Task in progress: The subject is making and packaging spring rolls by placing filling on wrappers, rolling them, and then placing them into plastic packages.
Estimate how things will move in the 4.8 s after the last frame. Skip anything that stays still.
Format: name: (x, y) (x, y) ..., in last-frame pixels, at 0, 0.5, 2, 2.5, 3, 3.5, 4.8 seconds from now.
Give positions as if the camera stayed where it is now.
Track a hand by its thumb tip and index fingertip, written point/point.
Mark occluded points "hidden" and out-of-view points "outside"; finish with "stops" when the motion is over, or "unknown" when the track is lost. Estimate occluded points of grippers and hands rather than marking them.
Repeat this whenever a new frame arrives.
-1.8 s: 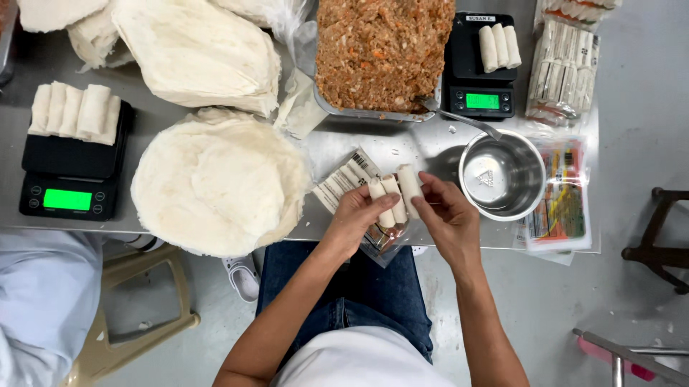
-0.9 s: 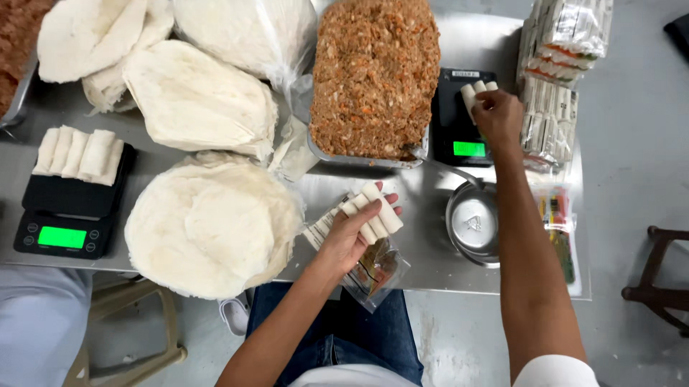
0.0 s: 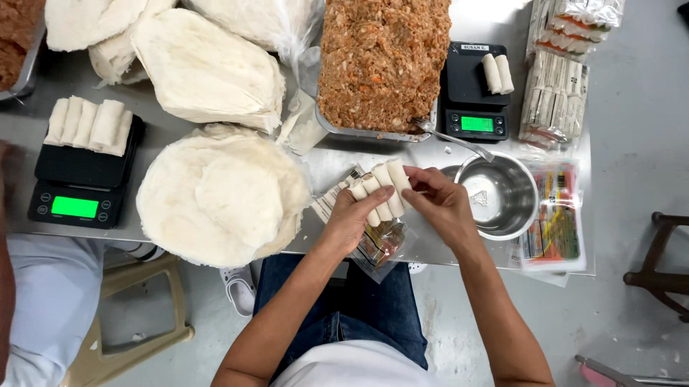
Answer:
bunch of white spring rolls: (380, 195) (377, 186) (346, 187) (364, 209) (377, 222) (387, 223) (429, 237)
white spring roll: (492, 73) (493, 72) (363, 173) hidden hidden hidden hidden
white spring roll: (504, 74) (504, 74) (489, 75) (401, 197) (410, 207) (422, 212) hidden
left hand: (395, 188)/(394, 182) (376, 174)/(384, 166) (354, 188)/(353, 175) (377, 210)/(369, 193) (392, 224)/(384, 205) (400, 225)/(394, 212) (397, 252)/(380, 204)
right hand: (402, 195)/(407, 171) (482, 84)/(494, 73) (483, 92)/(490, 84) (409, 201)/(409, 183) (410, 218)/(417, 196) (420, 221)/(427, 198) (445, 252)/(464, 217)

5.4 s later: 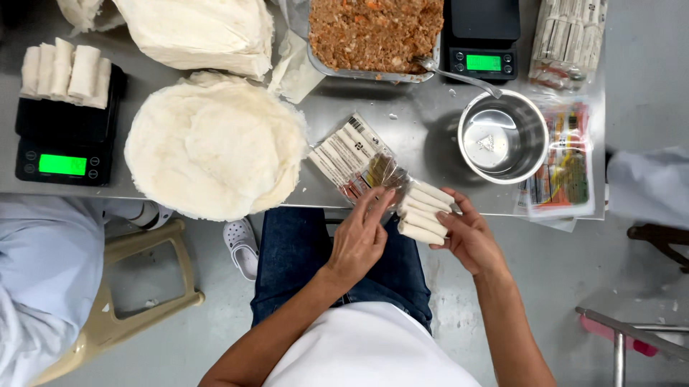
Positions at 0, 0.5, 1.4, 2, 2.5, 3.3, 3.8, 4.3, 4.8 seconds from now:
bunch of white spring rolls: (425, 212) (425, 204) (409, 192) (405, 202) (382, 187) stops
clear printed plastic package: (358, 163) (365, 163) (383, 169) (369, 166) stops
left hand: (375, 220)/(395, 187) (405, 226)/(424, 205) (362, 165)/(364, 145) (433, 174)/(420, 174) (345, 124)/(354, 123) (372, 172)/(362, 138) (354, 160)/(360, 138) (359, 163)/(359, 137) (376, 193)/(358, 140)
right hand: (436, 220)/(436, 194) (428, 218)/(447, 196) (412, 210)/(425, 186) (438, 200)/(462, 173) (400, 222)/(402, 215) (415, 207)/(411, 195) (397, 214)/(397, 215) (390, 216)/(389, 217) (402, 226)/(395, 206)

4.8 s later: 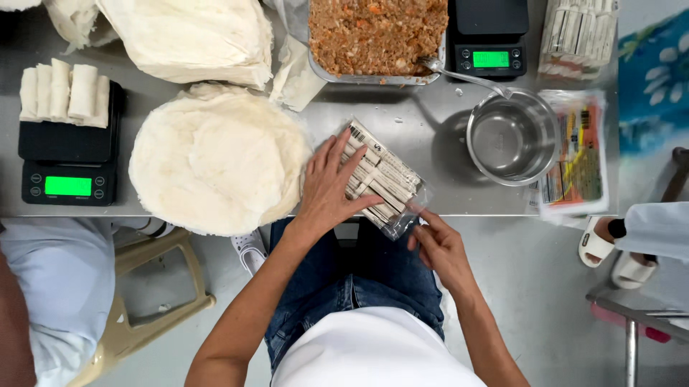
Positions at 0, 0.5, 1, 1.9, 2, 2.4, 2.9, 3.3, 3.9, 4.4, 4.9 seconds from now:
clear printed plastic package: (377, 178) (371, 175) (410, 173) (430, 204) (491, 164) (600, 5) (560, 20) stops
thin round spring roll wrapper: hidden hidden hidden hidden hidden (227, 162) (208, 183) (262, 204) (360, 179) (373, 171) (373, 169)
left hand: (386, 201)/(365, 147) (416, 199)/(413, 162) (394, 146)/(392, 114) (361, 155)/(426, 149) (376, 151)/(423, 152) (304, 215)/(282, 164) (219, 191)/(228, 178) (249, 185)/(249, 173) (294, 184)/(337, 182) (335, 189)/(331, 171) (327, 189)/(326, 174)
right hand: (413, 230)/(405, 211) (420, 227)/(415, 207) (446, 200)/(444, 197) (491, 167)/(506, 200) (558, 122)/(560, 158) (611, 21)/(596, 32) (491, 100)/(478, 89) (276, 202)/(265, 149) (373, 197)/(368, 196) (343, 191)/(341, 186) (342, 187)/(341, 184)

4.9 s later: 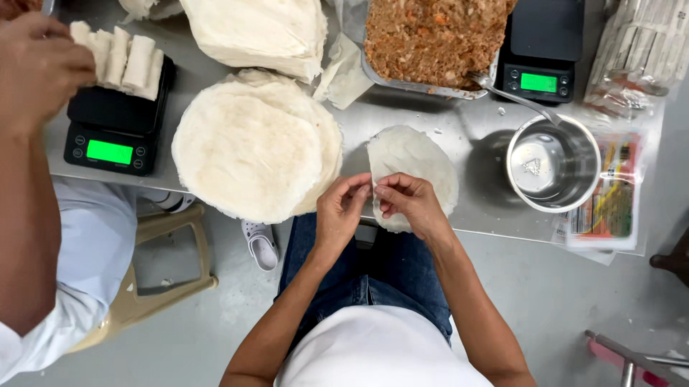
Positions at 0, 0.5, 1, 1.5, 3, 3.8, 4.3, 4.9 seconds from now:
thin round spring roll wrapper: (413, 175) (409, 176) (409, 177) (406, 188) (401, 160) (401, 161) (398, 163) (397, 165)
left hand: (366, 188)/(367, 174) (369, 194)/(368, 176) (367, 191)/(365, 174) (374, 194)/(347, 157) (385, 215)/(366, 183) (390, 219)/(370, 181) (386, 220)/(379, 173) (388, 222)/(373, 174)
right hand: (379, 189)/(377, 186) (379, 189)/(374, 189) (375, 196)/(378, 189) (436, 187)/(435, 183) (426, 193)/(421, 185) (401, 218)/(396, 212) (399, 211)/(396, 211) (394, 207)/(392, 209)

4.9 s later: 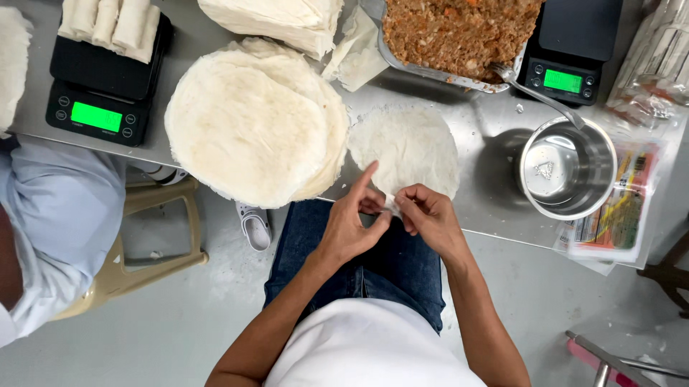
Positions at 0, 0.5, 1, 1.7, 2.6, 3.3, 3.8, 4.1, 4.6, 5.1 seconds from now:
thin round spring roll wrapper: (405, 156) (401, 158) (412, 162) (409, 163) (402, 183) (405, 190) (396, 189) (398, 186) (405, 184) (408, 175)
left hand: (390, 215)/(380, 163) (381, 204)/(371, 165) (376, 203)/(370, 174) (367, 184)/(368, 174) (378, 168)/(385, 155) (379, 166)/(396, 152) (394, 169)/(405, 157) (389, 156)/(385, 135) (384, 157)/(389, 150) (391, 169)/(415, 154)
right hand: (398, 199)/(395, 201) (393, 192)/(395, 179) (411, 183)/(405, 183) (400, 171)/(398, 164) (434, 177)/(428, 165) (424, 176)/(420, 164) (423, 174)/(412, 170) (430, 164)/(416, 159) (431, 160)/(427, 149) (418, 165)/(421, 153)

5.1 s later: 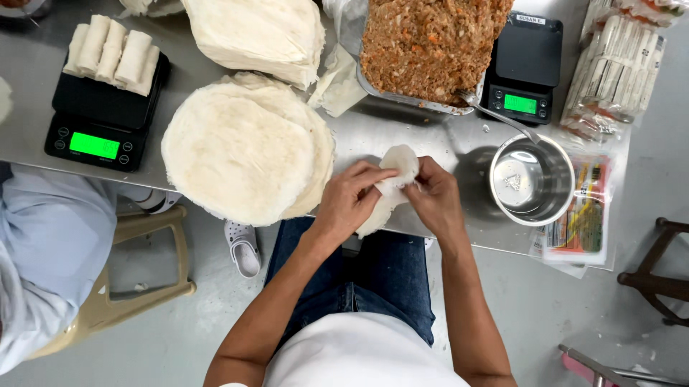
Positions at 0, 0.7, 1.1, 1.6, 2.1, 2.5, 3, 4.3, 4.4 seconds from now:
thin round spring roll wrapper: (390, 188) (389, 190) (409, 191) (417, 186) (391, 172) stops
thin round spring roll wrapper: hidden (371, 198) (350, 191) (265, 143) (252, 148) stops
metal fork: (504, 118) (504, 118) (504, 118) (504, 118) (504, 118) (486, 93) (424, 80) (411, 205) (416, 214)
portion of meat filling: hidden hidden hidden hidden hidden hidden (406, 85) (386, 201) (387, 195)
left hand: (374, 183)/(395, 169) (370, 173)/(383, 159) (344, 156)/(346, 154) (257, 107)/(211, 74) (397, 224)/(391, 216) (390, 212)/(393, 192) (387, 205)/(385, 186) (391, 217)/(374, 167) (395, 213)/(376, 171)
right hand: (398, 179)/(401, 169) (406, 174)/(408, 164) (414, 167)/(423, 163) (435, 161)/(433, 149) (499, 134)/(504, 118) (493, 111)/(490, 102) (435, 95)/(425, 94) (438, 214)/(428, 206) (437, 219)/(428, 211)

